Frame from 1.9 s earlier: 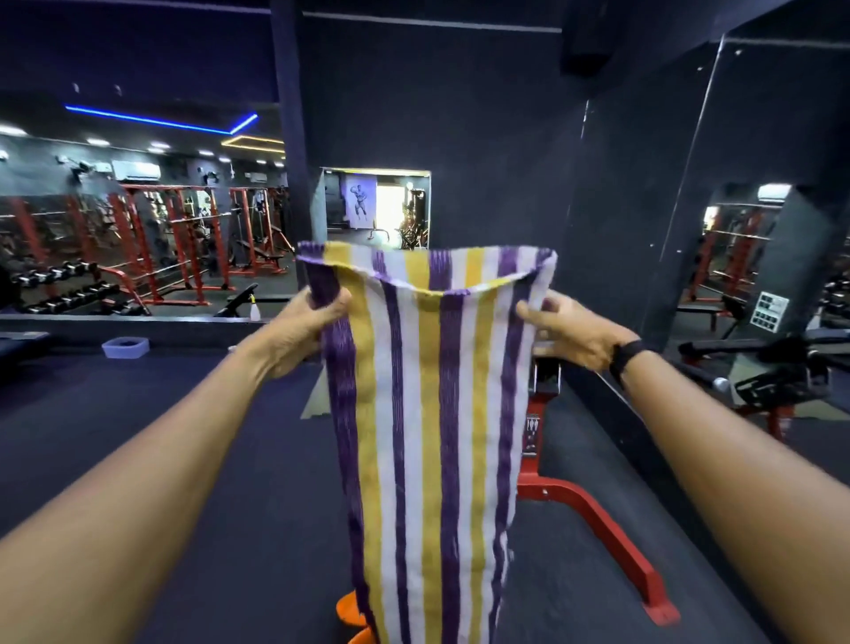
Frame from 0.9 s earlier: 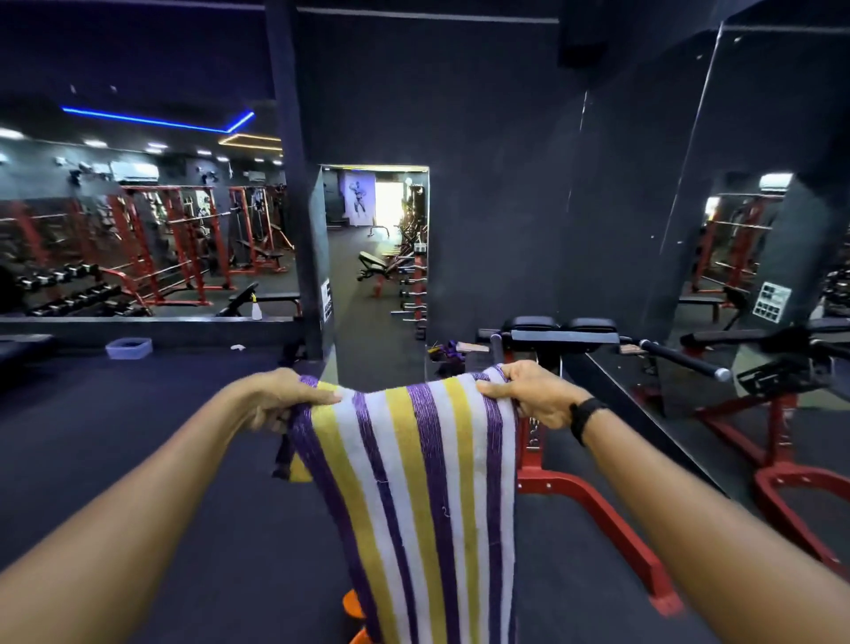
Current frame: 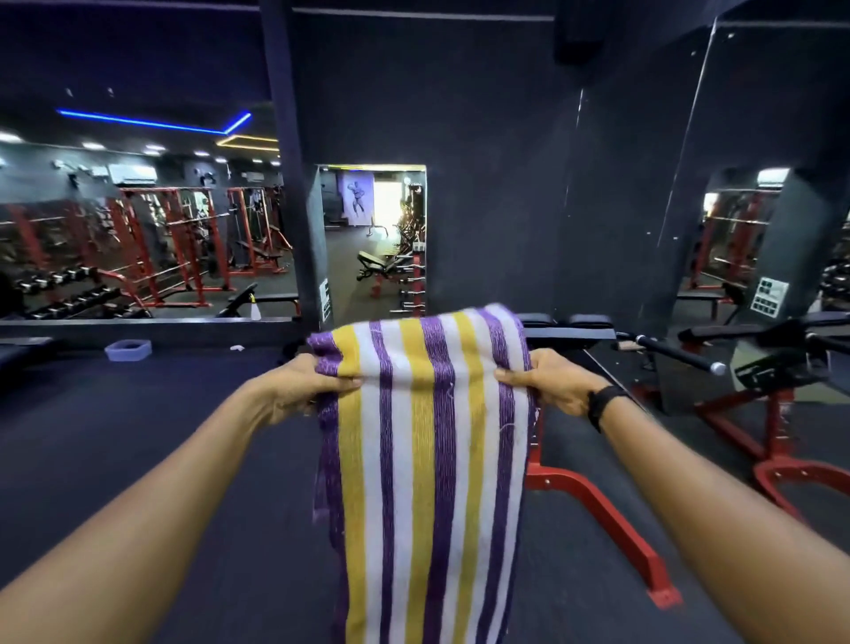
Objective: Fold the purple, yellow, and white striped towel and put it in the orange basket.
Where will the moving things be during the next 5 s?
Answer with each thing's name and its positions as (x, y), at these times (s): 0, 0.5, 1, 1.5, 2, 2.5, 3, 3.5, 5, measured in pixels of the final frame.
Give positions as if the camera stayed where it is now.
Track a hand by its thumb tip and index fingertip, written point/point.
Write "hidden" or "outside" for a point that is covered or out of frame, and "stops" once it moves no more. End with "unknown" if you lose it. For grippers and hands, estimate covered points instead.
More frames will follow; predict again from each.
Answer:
purple, yellow and white striped towel: (425, 458) (421, 430) (407, 366) (400, 392) (401, 448) (388, 426) (380, 413) (381, 422) (415, 355)
left hand: (370, 386)/(361, 382) (352, 315)/(346, 319) (321, 231)/(321, 223) (324, 263)/(317, 251) (335, 324)/(305, 302) (325, 353)/(326, 364) (323, 350)/(297, 317) (326, 378)/(310, 374) (317, 341)/(321, 345)
right hand: (490, 379)/(491, 380) (491, 318)/(486, 316) (488, 224)/(486, 224) (500, 267)/(499, 260) (494, 328)/(506, 312) (462, 371)/(456, 367) (460, 352)/(479, 304) (467, 366)/(474, 361) (470, 338)/(465, 328)

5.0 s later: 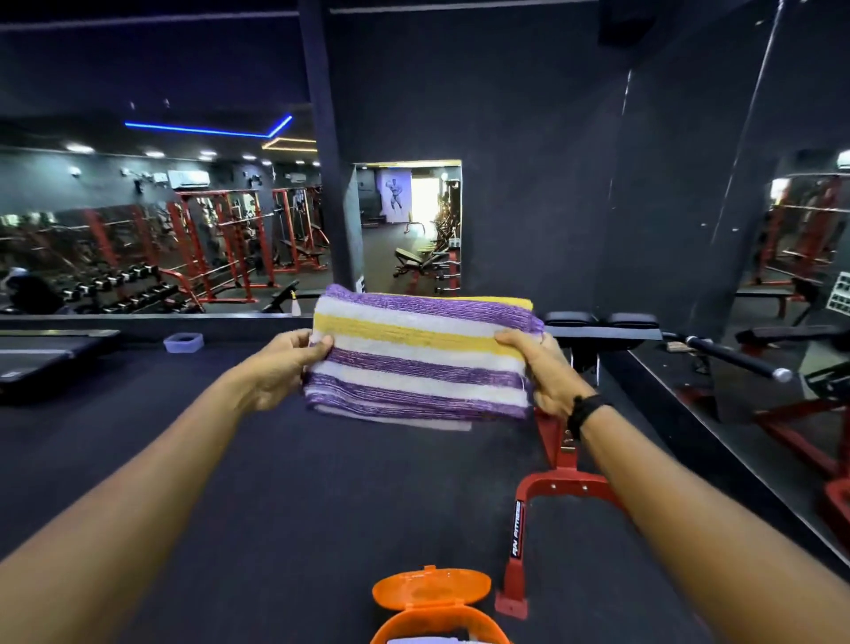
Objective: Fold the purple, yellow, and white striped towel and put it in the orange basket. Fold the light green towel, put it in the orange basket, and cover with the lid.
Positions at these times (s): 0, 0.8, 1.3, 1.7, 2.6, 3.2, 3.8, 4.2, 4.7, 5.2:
purple, yellow and white striped towel: (422, 359) (497, 519) (459, 584) (423, 636) (426, 628) (415, 531) hidden hidden hidden hidden
left hand: (336, 341)/(341, 344) (344, 487)/(343, 485) (367, 567)/(365, 565) outside/(415, 620) (427, 638)/(409, 615) (340, 407)/(320, 385) (121, 369)/(51, 358) outside unknown
right hand: (492, 340)/(488, 329) (498, 480)/(510, 474) (465, 559)/(471, 553) outside/(439, 618) (448, 642)/(445, 605) (397, 400)/(402, 380) (242, 323)/(239, 295) outside unknown

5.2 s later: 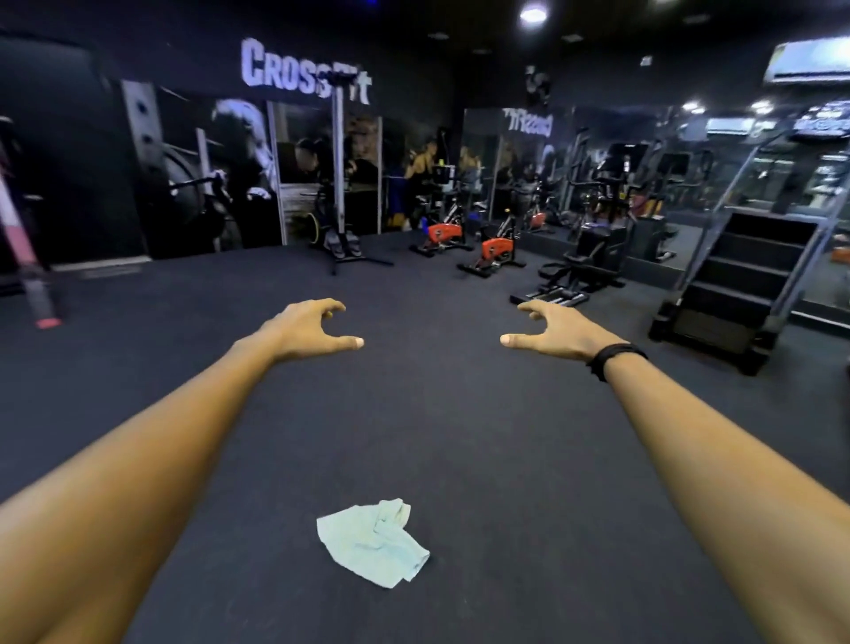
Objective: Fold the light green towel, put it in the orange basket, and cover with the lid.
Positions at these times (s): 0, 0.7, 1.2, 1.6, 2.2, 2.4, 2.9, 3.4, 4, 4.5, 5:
light green towel: (373, 542) (373, 542) (373, 542) (373, 542) (368, 539) (369, 521) (402, 394) (466, 280) (567, 260) (634, 326) outside
left hand: (367, 342)/(345, 308) (346, 328)/(326, 315) (346, 403)/(334, 398) (356, 489)/(347, 484) (360, 546)/(353, 543) (360, 527)/(353, 521) (380, 371)/(372, 362) (444, 243)/(436, 231) (512, 204)/(519, 195) (626, 258)/(657, 241) outside
right hand: (500, 338)/(518, 308) (420, 312)/(429, 300) (402, 390)/(410, 382) (392, 495)/(396, 491) (378, 560)/(389, 548) (379, 533)/(381, 529) (409, 360)/(413, 359) (483, 227)/(488, 232) (605, 188)/(609, 194) (801, 243)/(799, 258) unknown

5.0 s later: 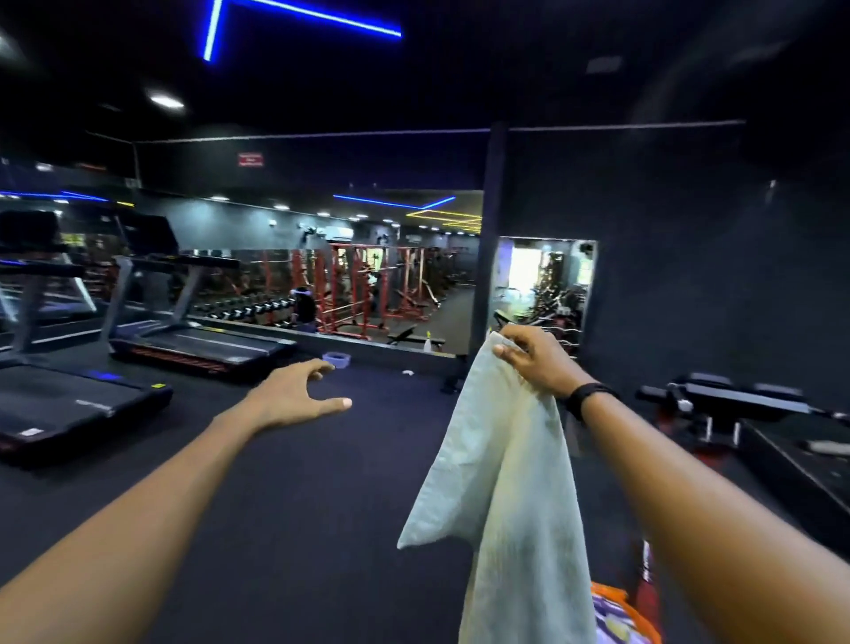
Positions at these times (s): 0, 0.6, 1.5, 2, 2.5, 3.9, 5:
light green towel: (511, 498) (746, 525) (674, 398) (719, 378) (677, 380) (650, 358) (673, 374)
left hand: (353, 403)/(336, 369) (571, 407)/(552, 379) (620, 403)/(603, 392) (653, 333)/(639, 343) (610, 322)/(611, 329) (635, 302)/(640, 303) (635, 322)/(633, 325)
right hand: (495, 350)/(508, 358) (710, 370)/(723, 382) (708, 310)/(712, 320) (748, 317)/(731, 321) (716, 328)/(722, 338) (671, 341)/(672, 336) (695, 329)/(697, 319)

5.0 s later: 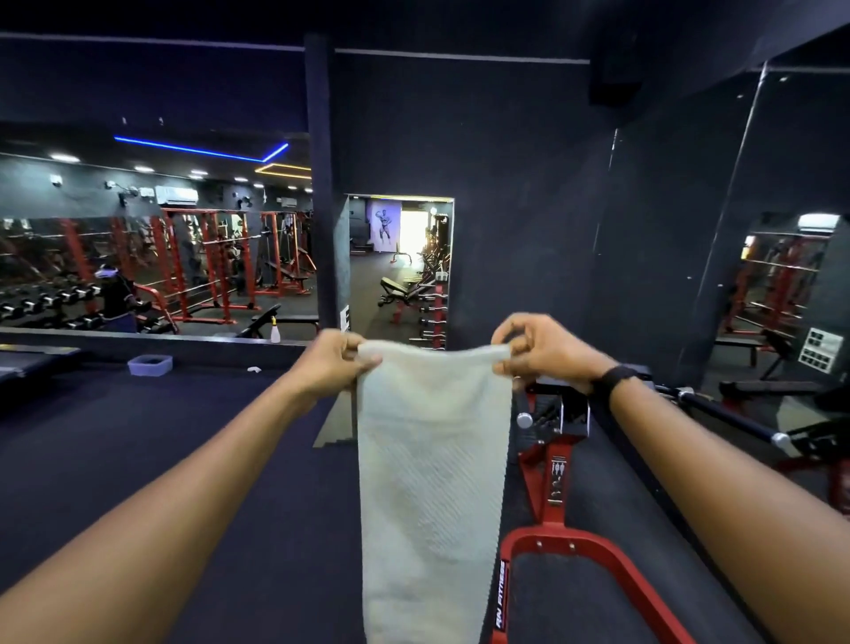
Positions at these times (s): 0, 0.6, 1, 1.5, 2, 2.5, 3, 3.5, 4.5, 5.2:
light green towel: (432, 491) (410, 480) (428, 452) (415, 478) (412, 434) (424, 438) (415, 459) (423, 400) (429, 394) (422, 413)
left hand: (383, 349)/(379, 356) (365, 355)/(382, 369) (389, 364)/(388, 359) (364, 373)/(359, 363) (363, 358)/(350, 335) (370, 341)/(354, 347) (376, 356)/(356, 364) (369, 373)/(371, 388) (378, 364)/(377, 361) (375, 385)/(380, 382)
right hand: (492, 359)/(498, 335) (482, 372)/(478, 377) (469, 363)/(465, 359) (462, 366)/(471, 361) (476, 352)/(492, 327) (482, 341)/(486, 327) (477, 358)/(486, 357) (466, 366)/(472, 362) (471, 364)/(481, 358) (464, 404)/(459, 405)

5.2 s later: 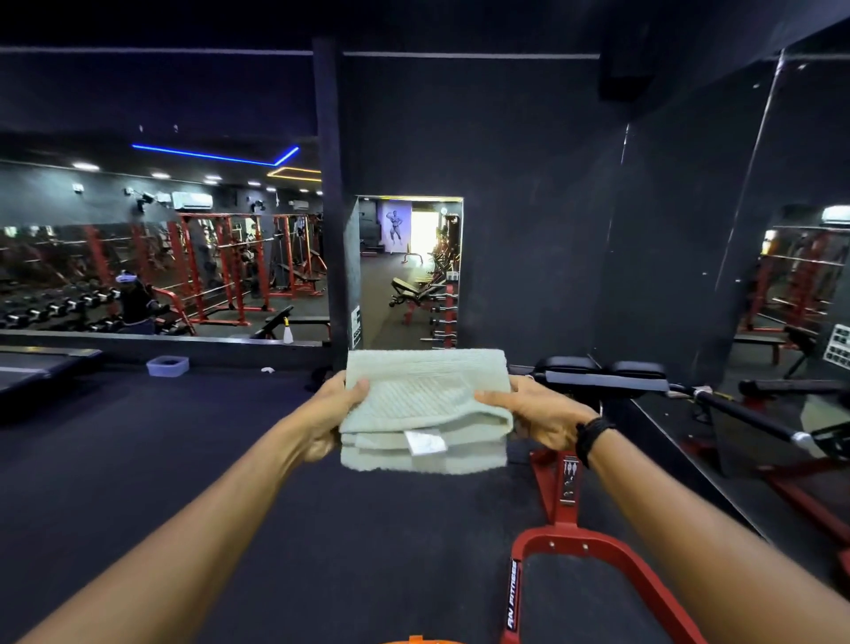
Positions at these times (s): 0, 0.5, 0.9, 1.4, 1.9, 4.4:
light green towel: (426, 408) (437, 389) (431, 391) (451, 406) (529, 455) outside
left hand: (379, 380)/(384, 377) (375, 393)/(371, 378) (365, 362)/(382, 365) (412, 410)/(405, 369) (393, 436)/(384, 405) outside
right hand: (467, 399)/(463, 400) (505, 370)/(489, 354) (488, 379)/(473, 366) (497, 429)/(490, 408) (547, 439)/(550, 423) outside

